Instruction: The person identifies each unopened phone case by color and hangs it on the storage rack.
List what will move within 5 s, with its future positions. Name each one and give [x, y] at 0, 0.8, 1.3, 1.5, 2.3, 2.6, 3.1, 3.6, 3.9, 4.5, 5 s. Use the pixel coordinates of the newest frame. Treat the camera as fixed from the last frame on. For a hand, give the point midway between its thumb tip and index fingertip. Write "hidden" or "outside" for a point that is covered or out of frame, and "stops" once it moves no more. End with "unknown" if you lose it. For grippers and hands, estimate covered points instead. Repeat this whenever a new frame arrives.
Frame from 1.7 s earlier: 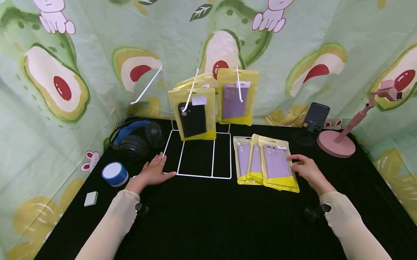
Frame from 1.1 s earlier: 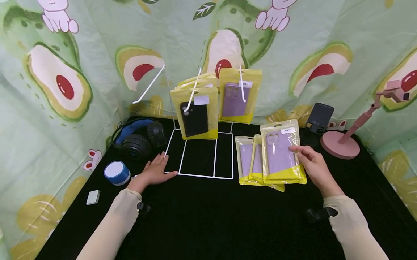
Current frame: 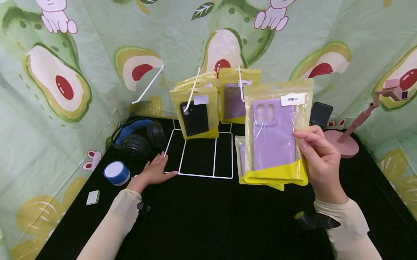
purple phone case in yellow pouch: [276, 134] [248, 138] [242, 115] [241, 109] [240, 101] stops
purple phone case in yellow pouch: [271, 185] [271, 185] [271, 185] [271, 185] [271, 185] [271, 185] [271, 185] [271, 185] [266, 160] [271, 158] [283, 137]
right hand: [295, 137] [265, 136] [255, 115] [254, 112] [275, 132] [284, 147] [281, 157] [278, 160] [276, 161] [281, 154] [294, 138]

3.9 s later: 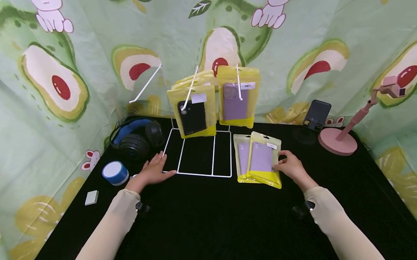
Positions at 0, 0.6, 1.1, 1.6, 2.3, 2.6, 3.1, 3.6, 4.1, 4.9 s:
purple phone case in yellow pouch: [264, 159] [269, 156] [280, 136] [277, 134] [245, 139] [242, 125] [237, 111] [234, 105] stops
right hand: [275, 159] [279, 153] [292, 136] [295, 138] [265, 140] [259, 125] [253, 115] [264, 123] [276, 141] [266, 154]

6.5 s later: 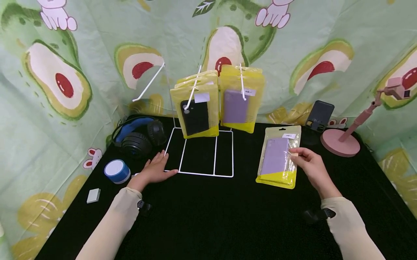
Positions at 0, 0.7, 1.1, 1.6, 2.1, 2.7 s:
purple phone case in yellow pouch: [279, 157] [303, 126] hidden hidden [247, 127] hidden
right hand: [288, 152] [316, 127] [288, 133] [266, 138] [261, 123] unknown

